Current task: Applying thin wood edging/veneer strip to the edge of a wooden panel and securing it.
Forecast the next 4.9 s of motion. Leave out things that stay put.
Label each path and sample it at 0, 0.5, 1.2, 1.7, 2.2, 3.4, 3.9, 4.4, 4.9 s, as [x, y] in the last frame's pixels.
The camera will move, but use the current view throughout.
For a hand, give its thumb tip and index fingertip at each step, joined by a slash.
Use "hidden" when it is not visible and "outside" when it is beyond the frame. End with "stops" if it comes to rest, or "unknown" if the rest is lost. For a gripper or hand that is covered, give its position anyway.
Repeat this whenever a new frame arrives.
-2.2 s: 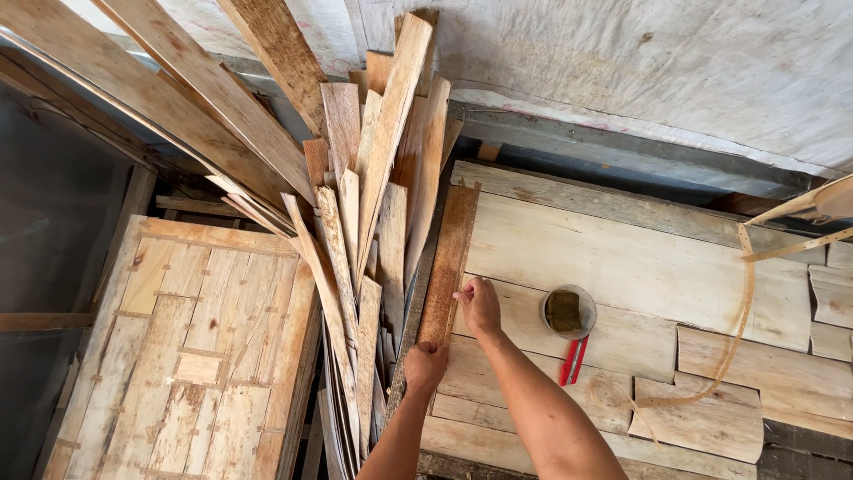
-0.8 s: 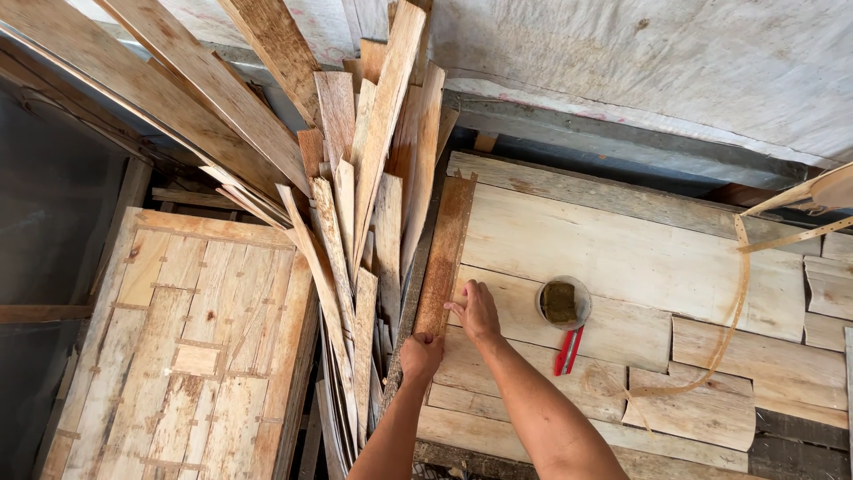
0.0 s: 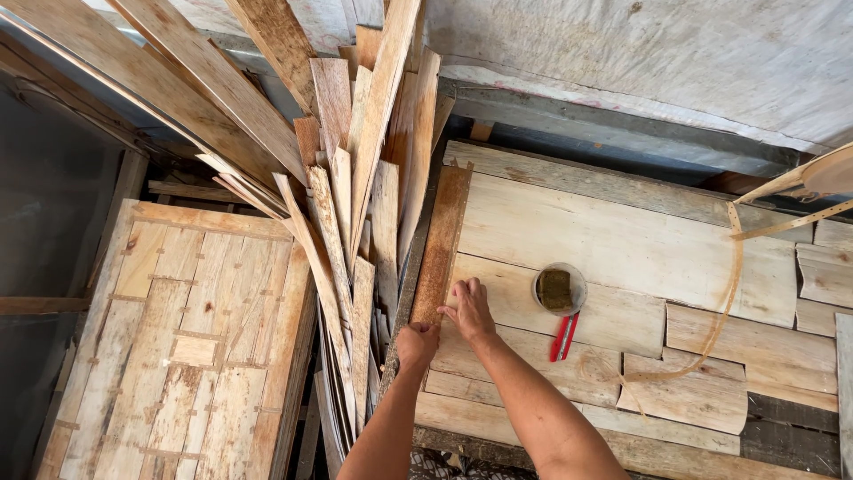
left hand: [437, 325]/[436, 333] [440, 339]/[429, 343] [439, 335]/[428, 340] [439, 336]/[426, 337] [440, 316]/[424, 315] [442, 290]/[429, 288] [448, 284]/[428, 284] [443, 294]/[425, 282] [440, 315]/[423, 287]
right hand: [437, 311]/[455, 292] [436, 315]/[454, 293] [437, 318]/[454, 301] [435, 327]/[454, 295] [452, 319]/[452, 305] [447, 302]/[457, 294] [446, 278]/[463, 282] [439, 272]/[468, 276] [441, 260]/[461, 265]

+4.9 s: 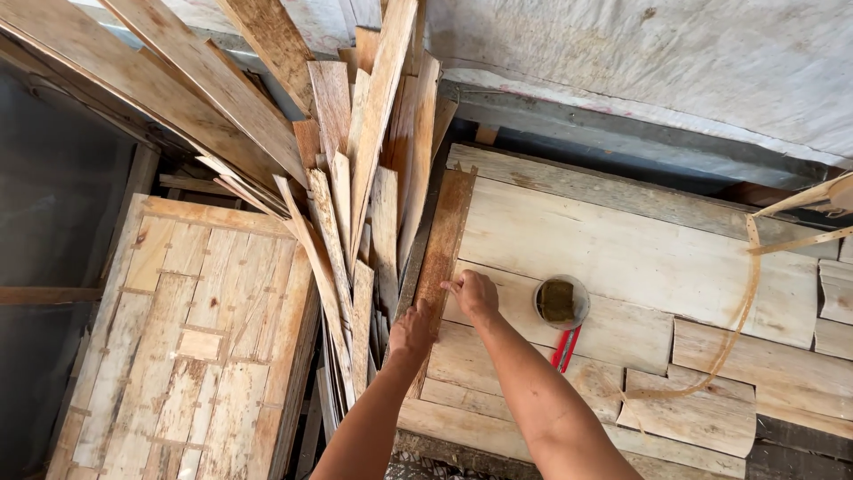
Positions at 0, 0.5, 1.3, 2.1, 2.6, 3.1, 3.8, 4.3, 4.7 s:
left hand: [438, 342]/[421, 311] [437, 341]/[423, 305] [415, 361]/[427, 325] [406, 364]/[413, 342] [412, 400]/[413, 377] [395, 388]/[395, 371] [405, 391]/[402, 371] [399, 397]/[398, 364] [393, 395]/[399, 368]
right hand: [440, 285]/[461, 290] [456, 304]/[455, 300] [461, 357]/[437, 324] [469, 388]/[460, 369] [477, 425]/[469, 404] [476, 407]/[468, 389] [479, 411]/[473, 388] [472, 409]/[467, 390] [472, 409]/[469, 388]

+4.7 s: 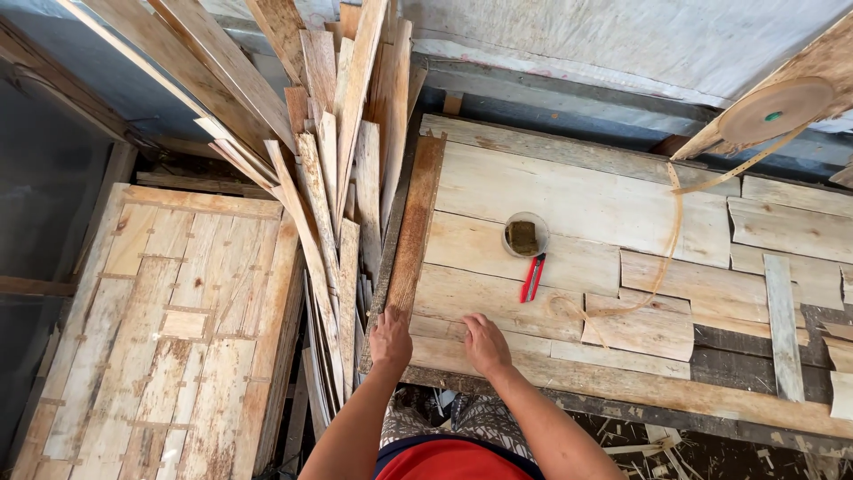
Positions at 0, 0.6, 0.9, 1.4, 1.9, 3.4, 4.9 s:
long paper tape trailing from roll: [676, 225] [676, 225] [676, 225] [677, 235] [665, 231] [664, 242] [660, 235]
left hand: [398, 333]/[401, 311] [450, 333]/[434, 313] [500, 336]/[493, 321] [548, 336]/[543, 323] [568, 333]/[558, 325] [585, 316]/[580, 316] [539, 318]/[533, 310]
right hand: [469, 333]/[464, 317] [500, 331]/[501, 329] [570, 315]/[577, 317] [616, 324]/[614, 306] [598, 317]/[598, 314] [601, 311]/[595, 313] [593, 314]/[592, 313]

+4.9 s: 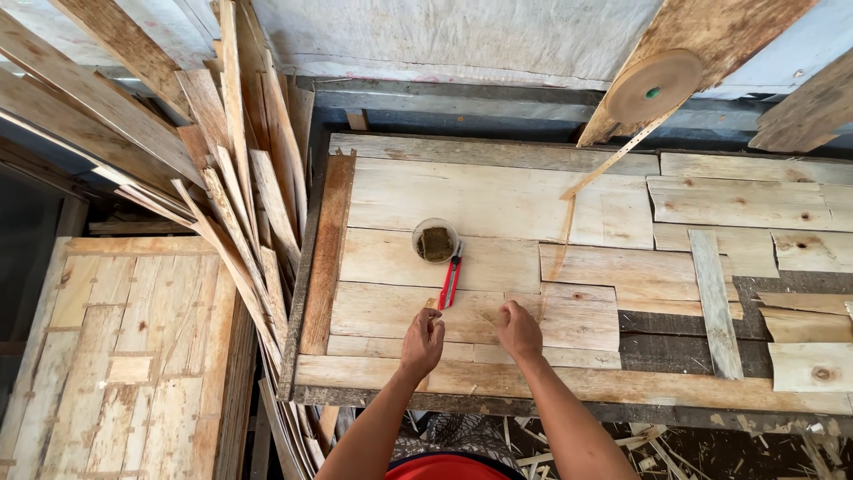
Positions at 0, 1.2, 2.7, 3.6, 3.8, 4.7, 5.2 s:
short piece of perforated paper tape: [428, 333] [443, 334] [405, 306] [437, 245] [441, 238] [441, 242] [425, 267]
left hand: [440, 323]/[436, 315] [417, 317]/[421, 307] [395, 320]/[399, 326] [424, 265]/[420, 282] [427, 262]/[422, 280] [433, 263]/[424, 282] [421, 279]/[414, 301]
right hand: [503, 311]/[504, 311] [491, 298]/[500, 280] [412, 297]/[423, 277] [445, 243]/[470, 231] [434, 250]/[465, 237] [427, 253]/[461, 243] [426, 254]/[458, 247]

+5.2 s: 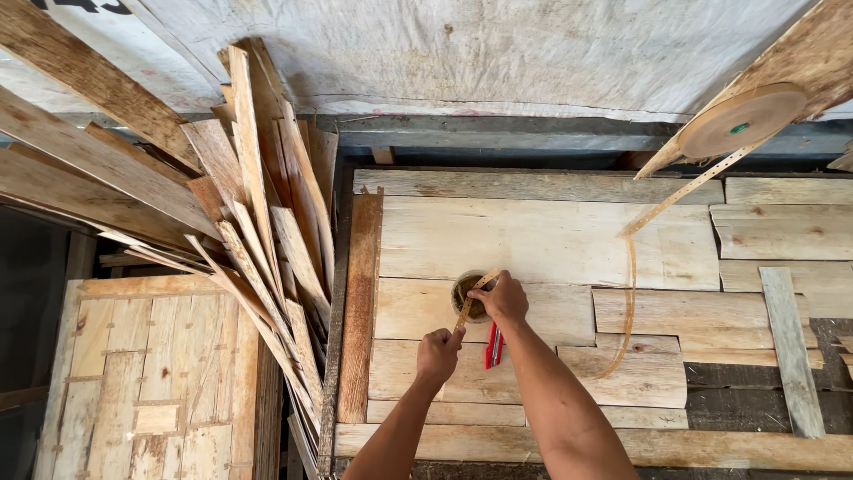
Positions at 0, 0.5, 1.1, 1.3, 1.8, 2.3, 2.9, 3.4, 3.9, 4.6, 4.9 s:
short piece of perforated paper tape: [465, 311] [457, 327] [450, 340] [444, 350] [445, 361] [444, 381] [383, 432] [363, 435] [364, 427] [353, 427] [356, 420]
left hand: [463, 328]/[455, 352] [449, 351]/[443, 379] [441, 364]/[437, 393] [427, 379]/[424, 405] [434, 383]/[433, 410] [430, 401]/[430, 413] [387, 445]/[386, 450] [371, 452]/[368, 456] [372, 453]/[370, 456] [353, 421]/[349, 422] [355, 410]/[357, 377]
right hand: [465, 294]/[499, 284] [466, 292]/[493, 283] [467, 292]/[489, 282] [475, 287]/[498, 281] [474, 309]/[477, 308] [468, 316]/[473, 314] [399, 342]/[404, 341] [376, 350]/[383, 347] stops

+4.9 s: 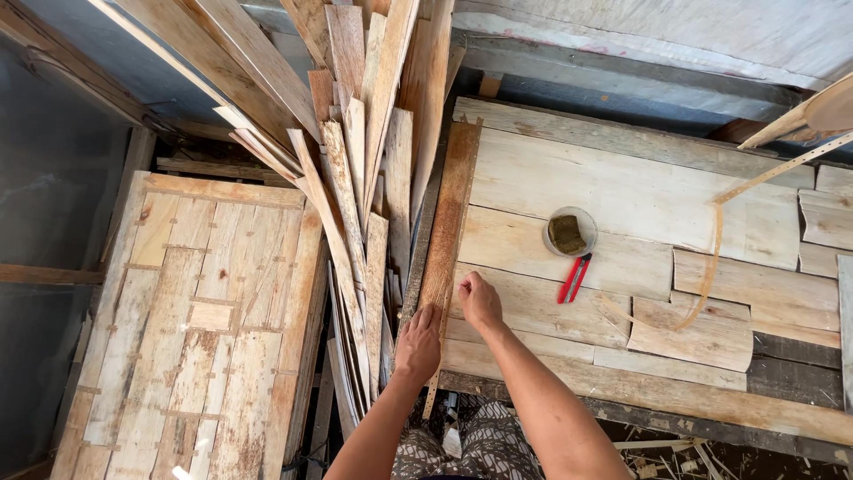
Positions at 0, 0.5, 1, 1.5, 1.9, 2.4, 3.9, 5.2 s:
left hand: [432, 335]/[435, 305] [431, 334]/[435, 304] [426, 332]/[434, 305] [428, 332]/[434, 304] [424, 335]/[433, 307] [418, 336]/[433, 304] [421, 327]/[436, 298] [420, 320]/[436, 297]
right hand: [458, 286]/[464, 286] [446, 282]/[464, 290] [442, 290]/[464, 289] [441, 289]/[466, 287] [445, 281]/[462, 291] [448, 288]/[462, 289] [440, 312]/[458, 284] [449, 315]/[461, 295]

